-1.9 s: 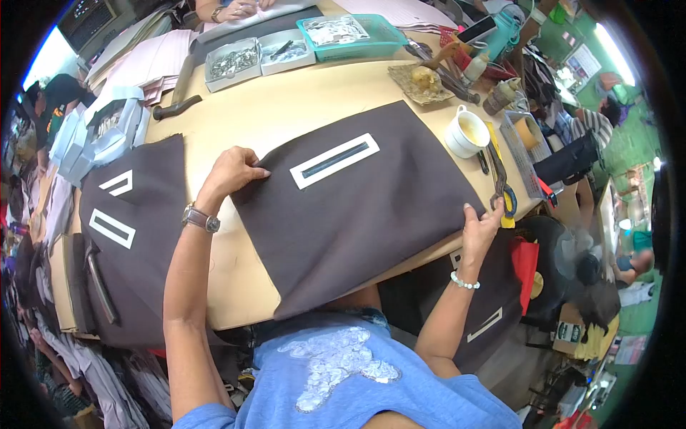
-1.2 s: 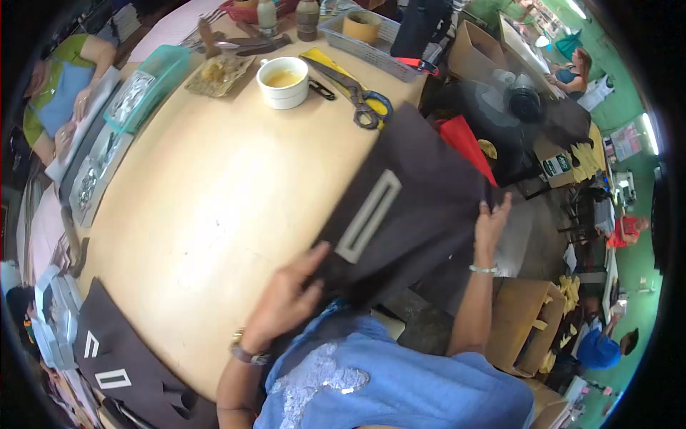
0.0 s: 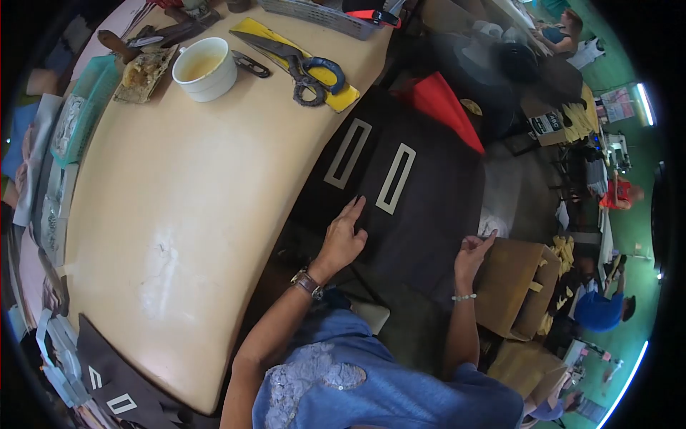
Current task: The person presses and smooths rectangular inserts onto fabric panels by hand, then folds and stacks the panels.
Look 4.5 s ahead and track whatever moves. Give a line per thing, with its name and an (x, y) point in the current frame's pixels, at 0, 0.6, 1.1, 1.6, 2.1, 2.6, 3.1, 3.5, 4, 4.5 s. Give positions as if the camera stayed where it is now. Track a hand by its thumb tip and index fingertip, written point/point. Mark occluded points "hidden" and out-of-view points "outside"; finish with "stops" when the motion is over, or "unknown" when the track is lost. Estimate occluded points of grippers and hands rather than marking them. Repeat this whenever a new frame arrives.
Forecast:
dark brown fabric panel with white rectangular insert: (420, 209) (338, 297) stops
dark brown fabric panel with white rectangular insert: (139, 402) (139, 402) (150, 410) (144, 416) (145, 405) (185, 321) (194, 274) (207, 267) stops
left hand: (359, 232)/(361, 198) (282, 318)/(259, 305) (156, 406)/(147, 409) (140, 417)/(135, 407) outside (138, 427)/outside (159, 329)/(120, 304) (165, 331)/(127, 308) (155, 327)/(121, 310) (157, 327)/(121, 309)
right hand: (465, 242)/(495, 231) (245, 220)/(246, 165) (124, 395)/(99, 373) (129, 406)/(103, 370) (119, 395)/(94, 362) (145, 246)/(127, 199) (160, 211)/(124, 164) (176, 123)/(174, 71) (173, 70)/(207, 47) (174, 146)/(153, 152)

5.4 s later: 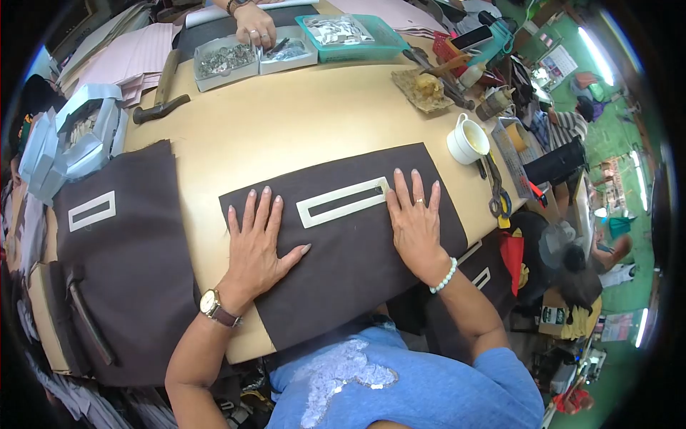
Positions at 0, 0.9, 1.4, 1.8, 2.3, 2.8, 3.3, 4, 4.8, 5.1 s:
dark brown fabric panel with white rectangular insert: (345, 245) (345, 245) (345, 245) (345, 245) (345, 245) (345, 243) (335, 222) (326, 50) (335, 190) (324, 167)
right hand: (396, 214)/(392, 185) (375, 216)/(359, 182) (320, 236)/(306, 200) (324, 218)/(293, 195) (376, 226)/(346, 210) (455, 243)/(472, 220) (447, 119)/(448, 96) (488, 55)/(487, 31) (427, 140)/(432, 107) (406, 96)/(410, 64)

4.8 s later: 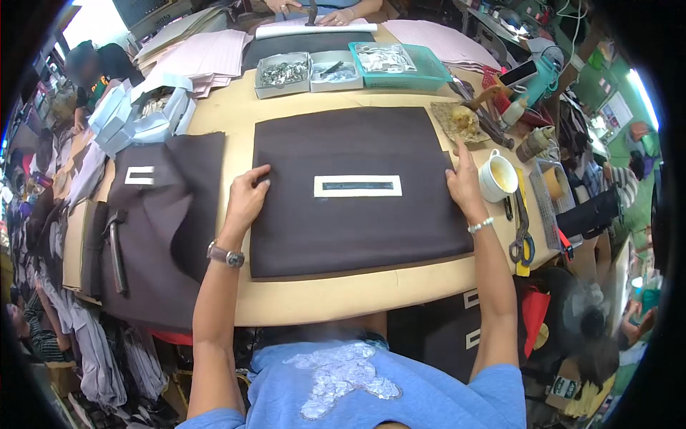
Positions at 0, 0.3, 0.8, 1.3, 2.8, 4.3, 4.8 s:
dark brown fabric panel with white rectangular insert: (356, 204) (351, 181) (346, 173) (347, 164) (369, 214) (488, 373) (488, 375)
left hand: (266, 182)/(266, 168) (257, 149)/(259, 139) (256, 140)/(260, 131) (327, 253)/(320, 214) (298, 232)/(290, 205) (455, 365)/(467, 355) (454, 366)/(464, 360)
right hand: (450, 170)/(458, 138) (437, 126)/(441, 94) (426, 117)/(429, 88) (328, 237)/(335, 196) (476, 219)/(512, 220) (517, 392)/(515, 396) (492, 409)/(495, 415)

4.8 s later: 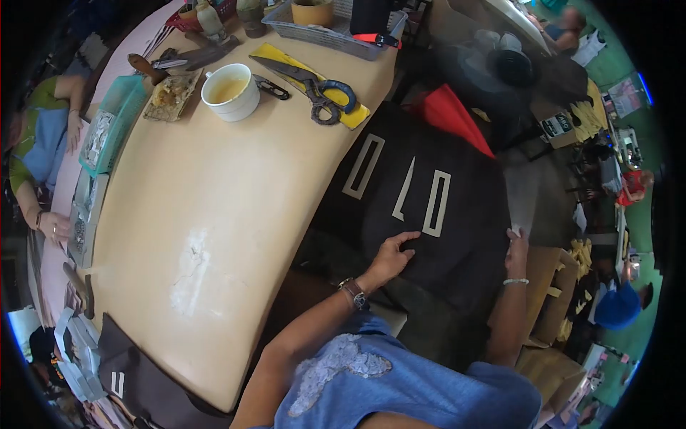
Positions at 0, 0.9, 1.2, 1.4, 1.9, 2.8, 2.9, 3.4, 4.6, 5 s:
dark brown fabric panel with white rectangular insert: (456, 225) (432, 255) stops
dark brown fabric panel with white rectangular insert: (139, 386) (139, 386) (139, 386) (139, 386) (139, 386) (177, 395) (177, 394) (171, 382) (239, 271) (239, 271)
left hand: (413, 251)/(418, 234) (406, 286)/(404, 271) (245, 338)/(224, 307) (144, 427)/outside outside (144, 428)/outside outside outside (192, 335)/(158, 315) (190, 337)/(156, 316)
right hand: (507, 230)/(519, 226) (492, 208)/(512, 203) (263, 198)/(263, 156) (151, 330)/(117, 307) outside (132, 369)/(116, 338) (130, 365)/(118, 333) (125, 345)/(111, 308) (207, 124)/(233, 85) (218, 86)/(225, 75)

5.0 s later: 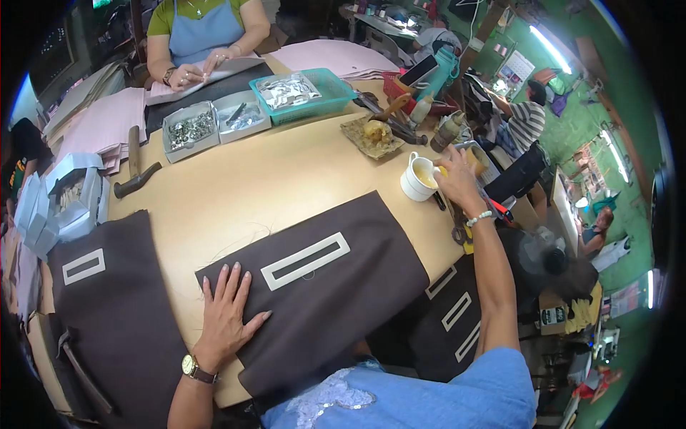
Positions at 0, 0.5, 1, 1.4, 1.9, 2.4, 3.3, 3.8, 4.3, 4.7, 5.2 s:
dark brown fabric panel with white rectangular insert: (316, 290) (316, 290) (316, 290) (316, 290) (316, 290) (316, 290) (316, 290) (316, 290) (317, 293) (272, 222) (230, 122)
right hand: (433, 174)/(435, 169) (389, 249)/(366, 233) (358, 259)/(343, 236) (355, 259)/(344, 232) (351, 264)/(329, 238) (318, 281)/(299, 253) (297, 302)/(265, 288) (414, 272)/(431, 245) (420, 255)/(427, 225) (344, 90)/(348, 73) (409, 51)/(414, 27)

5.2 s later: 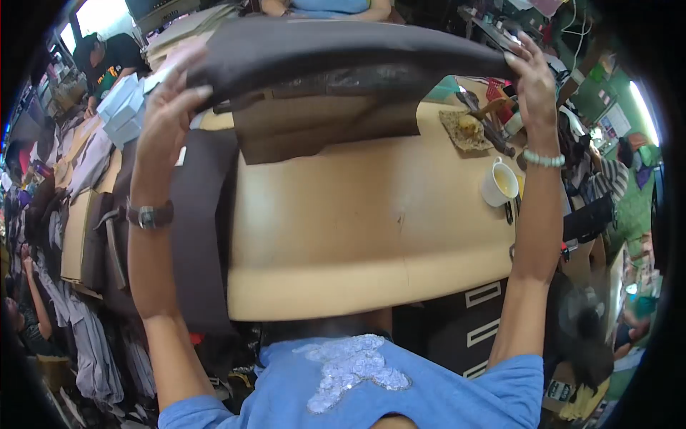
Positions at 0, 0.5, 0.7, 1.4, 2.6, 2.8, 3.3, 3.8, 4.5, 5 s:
dark brown fabric panel with white rectangular insert: (343, 70) (361, 222) (367, 235) (362, 202) (362, 197) (362, 197) (362, 197) (363, 204) (376, 230) (463, 310)
left hand: (206, 89)/(208, 53) (276, 281)/(277, 253) (283, 269)/(279, 245) (281, 155)/(280, 141) (298, 157)/(294, 130) (344, 275)/(345, 231) (297, 292)/(285, 251) (277, 278)/(286, 259) (301, 183)/(291, 173) (433, 282)/(448, 280)
right hand: (508, 54)/(515, 35) (473, 258)/(487, 228) (473, 248)/(493, 221) (440, 144)/(452, 119) (433, 131)/(451, 108) (364, 251)/(372, 210) (439, 259)/(463, 235) (463, 237)/(486, 220) (473, 244)/(513, 244) (515, 346)/(529, 353)

